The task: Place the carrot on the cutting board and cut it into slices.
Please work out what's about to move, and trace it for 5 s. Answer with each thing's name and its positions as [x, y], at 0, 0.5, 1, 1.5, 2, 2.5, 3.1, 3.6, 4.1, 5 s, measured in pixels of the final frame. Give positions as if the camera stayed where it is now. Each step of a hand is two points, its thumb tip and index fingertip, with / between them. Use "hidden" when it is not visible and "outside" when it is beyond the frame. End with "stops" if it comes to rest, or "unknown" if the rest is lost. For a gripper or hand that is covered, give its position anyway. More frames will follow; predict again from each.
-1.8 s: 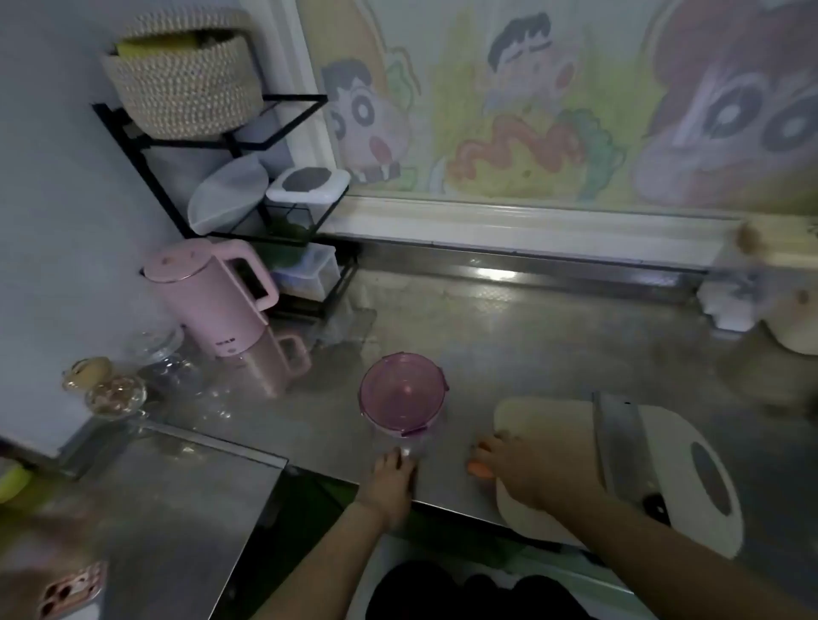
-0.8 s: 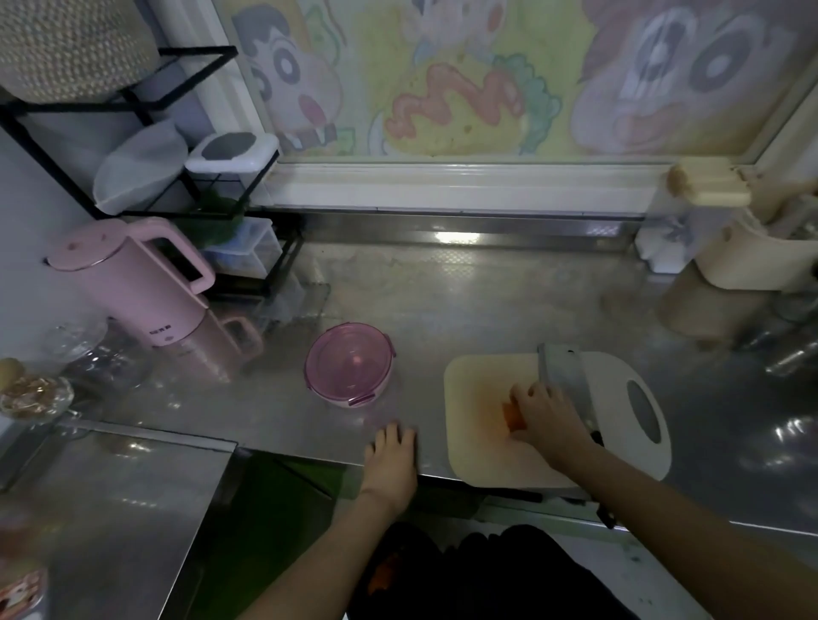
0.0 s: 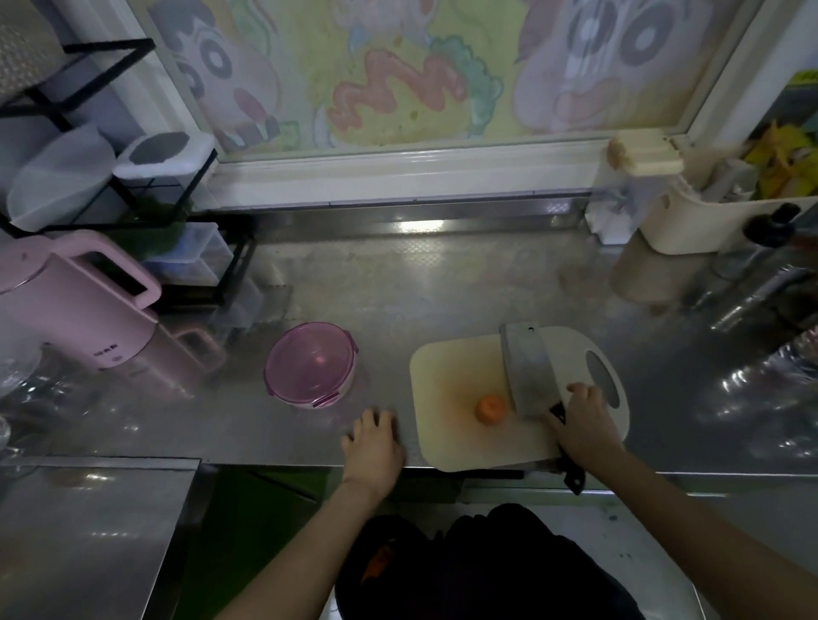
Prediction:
orange carrot piece: [491, 409] [490, 408] [458, 401] [454, 401] [456, 400] stops
black-handled cleaver: [534, 384] [543, 382] [508, 371] [487, 378] [478, 379] [468, 376] [474, 380] [461, 373] [457, 372] [496, 370]
left hand: [393, 435]/[392, 410] [505, 414]/[495, 386] [471, 401]/[467, 380] [468, 402]/[461, 391] [465, 399]/[461, 393] [461, 401]/[455, 393] [462, 405]/[457, 398] [460, 405]/[459, 399] [464, 408]/[459, 401] [477, 406]/[472, 380]
right hand: [542, 410]/[570, 391] [549, 426]/[555, 431] [523, 416]/[527, 412] [500, 417]/[505, 417] [493, 420]/[496, 426] [483, 414]/[489, 423] [490, 419]/[496, 426] [479, 410]/[480, 412] [479, 406]/[481, 400] [507, 396]/[507, 395]

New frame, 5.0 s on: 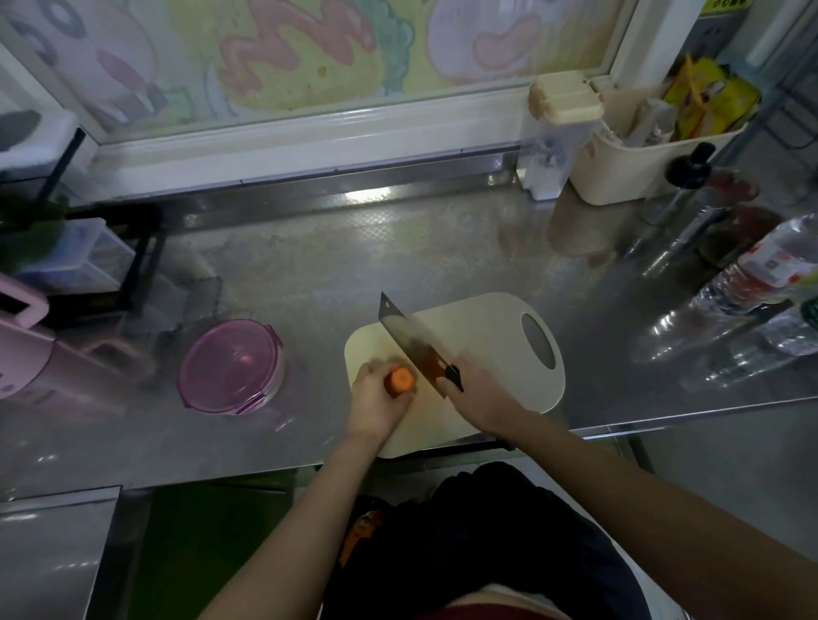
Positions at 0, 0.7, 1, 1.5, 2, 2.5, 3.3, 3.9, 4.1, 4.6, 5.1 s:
orange carrot piece: [400, 380] [418, 378] stops
left hand: [413, 387]/[406, 361] [424, 382]/[412, 366] [424, 379]/[413, 372] [427, 379]/[412, 369] [421, 383]/[412, 368] [421, 383]/[411, 371] [420, 383]/[411, 371] [423, 386]/[413, 374] stops
right hand: [440, 375]/[442, 372] [447, 371]/[458, 373] [448, 374]/[457, 375] [451, 379]/[462, 381] [451, 376]/[459, 377] [438, 370]/[447, 375] [444, 381]/[449, 379] [449, 363]/[456, 366] [448, 370]/[450, 368] [449, 375]/[454, 371] [437, 374]/[438, 365]

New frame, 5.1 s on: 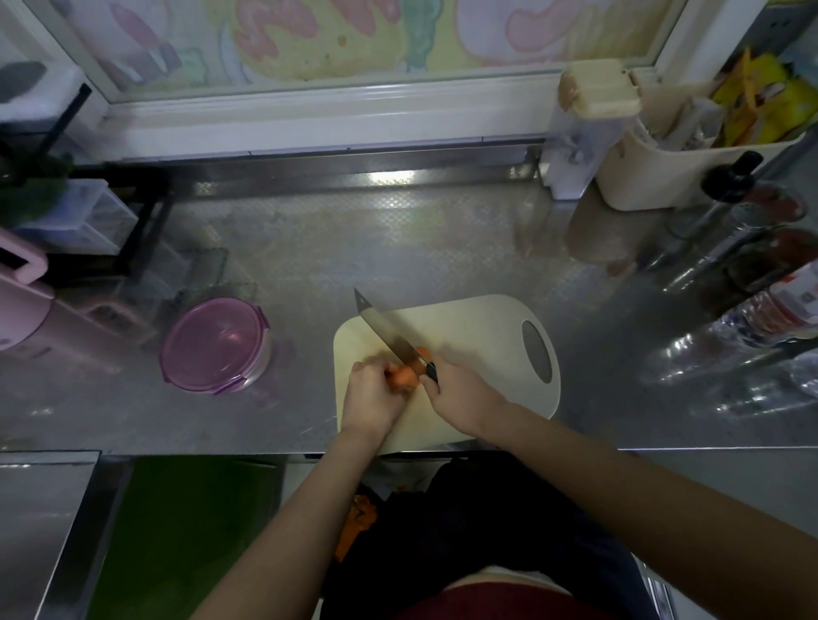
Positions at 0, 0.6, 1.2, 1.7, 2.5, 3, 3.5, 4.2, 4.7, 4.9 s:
black-handled cleaver: [397, 343] [402, 349] [406, 341] [411, 344] [403, 348] [411, 356] [392, 347] [406, 341] [406, 348] [403, 348]
right hand: [423, 376]/[426, 367] [432, 387]/[441, 383] [430, 369]/[436, 367] [436, 373]/[443, 369] [429, 377]/[436, 374] [437, 387]/[440, 371] [420, 384]/[425, 362] [432, 368]/[438, 374] [430, 376]/[435, 363] [427, 376]/[434, 367]

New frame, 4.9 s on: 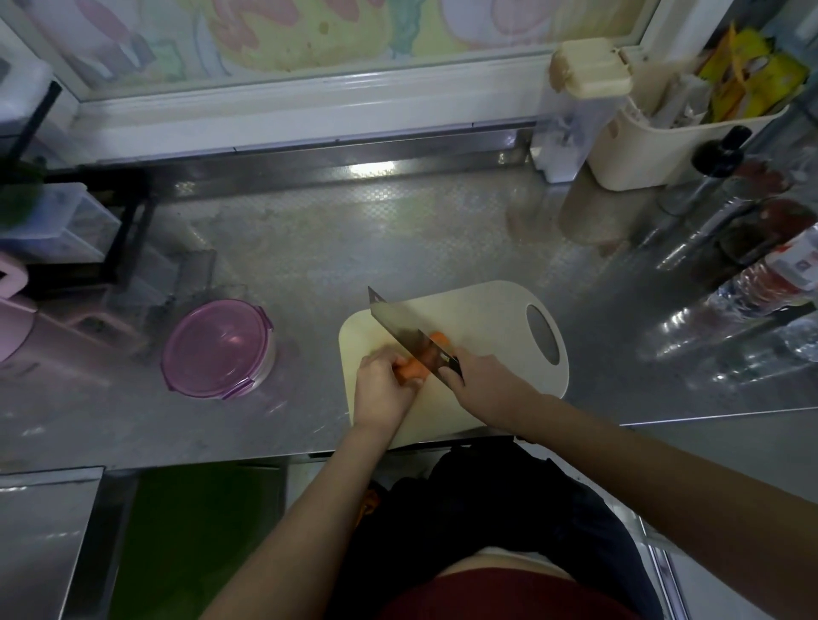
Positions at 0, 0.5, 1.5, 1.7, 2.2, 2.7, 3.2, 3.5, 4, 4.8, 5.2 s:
black-handled cleaver: [413, 339] [402, 334] [403, 331] [406, 331] [408, 338] [424, 324] [428, 326] [429, 329] [428, 333] [437, 345] [423, 336]
left hand: [419, 376]/[408, 370] [419, 375]/[413, 370] [422, 378]/[411, 367] [422, 378]/[412, 367] [420, 378]/[410, 366] [421, 379]/[407, 363] [430, 372]/[419, 361] stops
right hand: [440, 365]/[444, 356] [427, 359]/[435, 355] [431, 359]/[436, 345] [438, 356]/[439, 352] [439, 369]/[446, 358] [452, 353]/[458, 351] [456, 356]/[467, 365] [458, 358]/[468, 365] [457, 359]/[465, 364] [465, 372]/[472, 374] [451, 365]/[458, 369]

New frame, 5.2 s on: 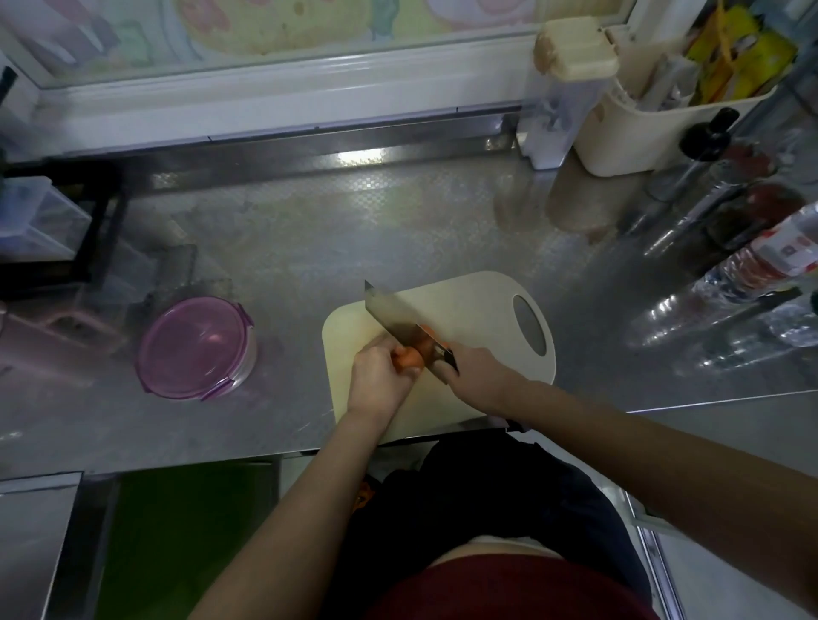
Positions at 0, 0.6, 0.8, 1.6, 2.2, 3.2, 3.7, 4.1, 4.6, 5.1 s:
black-handled cleaver: [408, 330] [406, 319] [412, 309] [408, 322] [398, 323] [399, 327] [403, 318] [405, 319] [405, 328] [390, 319]
right hand: [436, 360]/[444, 363] [436, 341]/[444, 350] [440, 337]/[453, 352] [436, 348]/[449, 359] [426, 352]/[434, 351] [428, 359]/[431, 350] [429, 345]/[436, 345] [434, 347]/[442, 357] [436, 352]/[442, 355] [419, 350]/[426, 343]

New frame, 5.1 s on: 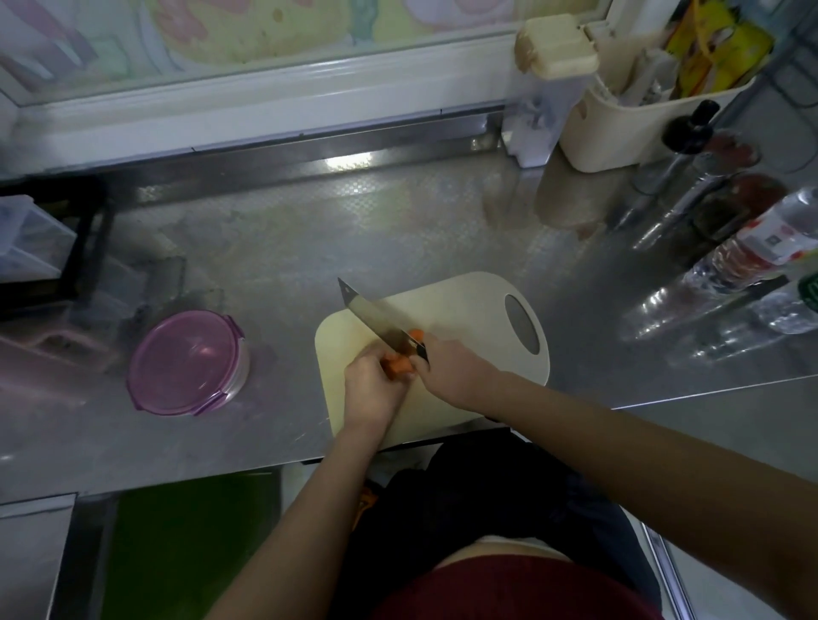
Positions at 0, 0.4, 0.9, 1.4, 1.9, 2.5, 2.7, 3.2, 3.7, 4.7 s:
black-handled cleaver: [382, 325] [407, 342] [378, 330] [390, 307] [394, 328] [393, 330] [390, 330] [385, 332] [402, 349] [400, 325]
right hand: [412, 355]/[419, 347] [440, 372]/[452, 370] [415, 366]/[421, 350] [423, 334]/[435, 343] [427, 349]/[434, 354] [429, 357]/[436, 352] [423, 359]/[431, 349] [415, 361]/[420, 350] [437, 380]/[443, 359] [434, 357]/[448, 366]

